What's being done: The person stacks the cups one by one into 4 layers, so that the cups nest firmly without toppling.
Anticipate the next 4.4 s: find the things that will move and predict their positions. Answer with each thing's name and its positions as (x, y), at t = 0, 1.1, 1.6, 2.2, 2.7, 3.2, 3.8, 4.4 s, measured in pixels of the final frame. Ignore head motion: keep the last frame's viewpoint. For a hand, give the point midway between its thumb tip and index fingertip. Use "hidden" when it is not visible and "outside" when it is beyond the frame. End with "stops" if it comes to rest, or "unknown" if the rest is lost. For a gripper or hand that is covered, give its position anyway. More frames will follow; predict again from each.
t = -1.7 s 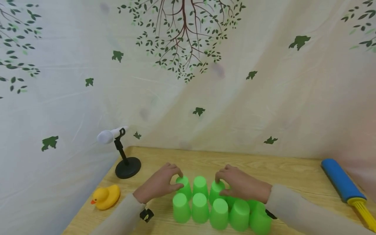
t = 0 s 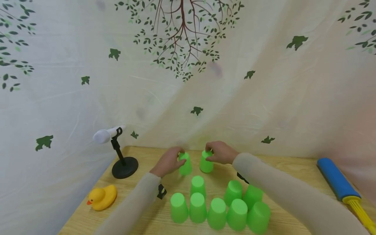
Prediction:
green plastic cup: (184, 164) (187, 157) (190, 155) stops
green plastic cup: (198, 185) (198, 185) (198, 185) (198, 185) (198, 185) (200, 185) (199, 185) (204, 167)
green plastic cup: (233, 191) (233, 191) (233, 191) (233, 191) (233, 191) (234, 191) (233, 192) (233, 169)
left hand: (186, 157) (188, 152) (183, 153) (191, 177) (196, 182) (198, 184) (198, 182) (202, 160)
right hand: (207, 157) (201, 152) (210, 147) (227, 171) (239, 189) (237, 192) (235, 190) (236, 166)

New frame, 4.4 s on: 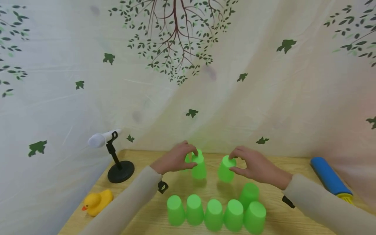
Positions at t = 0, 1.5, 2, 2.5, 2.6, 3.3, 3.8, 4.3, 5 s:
green plastic cup: (199, 168) (211, 160) stops
green plastic cup: (227, 169) (225, 160) stops
left hand: (198, 162) (211, 155) (212, 154) (211, 152) (210, 150) (188, 163) (174, 192) (167, 203) (170, 207)
right hand: (231, 166) (227, 155) (227, 155) (228, 154) (229, 153) (245, 167) (253, 190) (254, 193) (253, 193)

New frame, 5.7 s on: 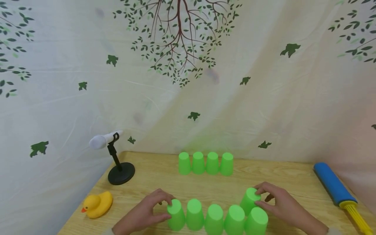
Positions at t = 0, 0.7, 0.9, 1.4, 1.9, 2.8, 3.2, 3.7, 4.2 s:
green plastic cup: (250, 199) (252, 196) (252, 192) (245, 180) (228, 164) (220, 147) stops
green plastic cup: (176, 215) (174, 206) (173, 200) (173, 183) (187, 159) (190, 146) stops
left hand: (172, 211) (170, 201) (170, 196) (172, 180) (185, 155) (189, 142) stops
right hand: (256, 199) (257, 192) (257, 188) (250, 177) (233, 161) (222, 143) stops

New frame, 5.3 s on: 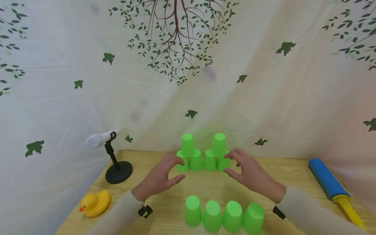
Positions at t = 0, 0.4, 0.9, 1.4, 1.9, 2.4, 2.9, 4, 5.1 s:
green plastic cup: (193, 211) (193, 211) (193, 211) (193, 211) (193, 210) (190, 203) (185, 180) (200, 143) (204, 144)
green plastic cup: (212, 216) (212, 216) (212, 216) (212, 216) (212, 217) (214, 209) (220, 191) (225, 155) (225, 141)
left hand: (185, 170) (190, 195) (191, 204) (192, 205) (192, 205) (188, 196) (182, 175) (200, 139) (205, 139)
right hand: (224, 165) (218, 193) (215, 211) (214, 214) (213, 214) (217, 206) (224, 188) (231, 151) (229, 137)

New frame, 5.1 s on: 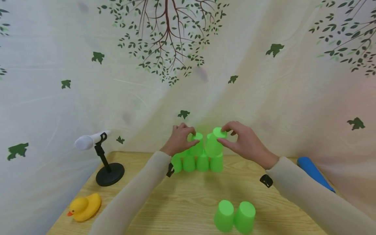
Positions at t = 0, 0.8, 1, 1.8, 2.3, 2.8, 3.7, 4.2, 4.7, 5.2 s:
green plastic cup: (216, 141) (209, 127) (207, 127) stops
green plastic cup: (224, 216) (224, 216) (224, 216) (224, 216) (224, 216) (224, 216) (224, 216) (220, 214) (220, 215) (204, 199)
green plastic cup: (244, 217) (244, 217) (244, 217) (244, 217) (244, 217) (244, 217) (244, 217) (236, 213) (235, 213) (231, 209)
left hand: (198, 139) (197, 138) (197, 138) (196, 137) (193, 137) (187, 145) (218, 207) (222, 212) (223, 212) (209, 195)
right hand: (221, 137) (210, 121) (208, 121) (206, 120) (210, 122) (224, 142) (249, 206) (248, 214) (246, 213) (245, 206)

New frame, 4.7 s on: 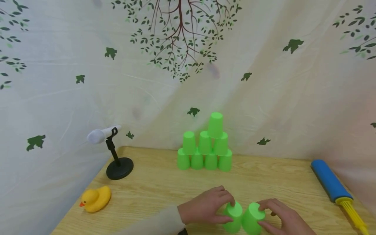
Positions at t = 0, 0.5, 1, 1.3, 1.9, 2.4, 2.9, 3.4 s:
green plastic cup: (233, 217) (219, 199) (196, 168) (192, 152) (192, 131) (196, 126) stops
green plastic cup: (253, 219) (252, 212) (243, 192) (236, 171) (226, 133) (225, 117) (216, 105) (207, 103)
left hand: (233, 213) (219, 195) (193, 164) (190, 148) (192, 125) (195, 118) stops
right hand: (257, 216) (256, 209) (248, 189) (243, 168) (235, 130) (232, 112) (220, 99) (209, 96)

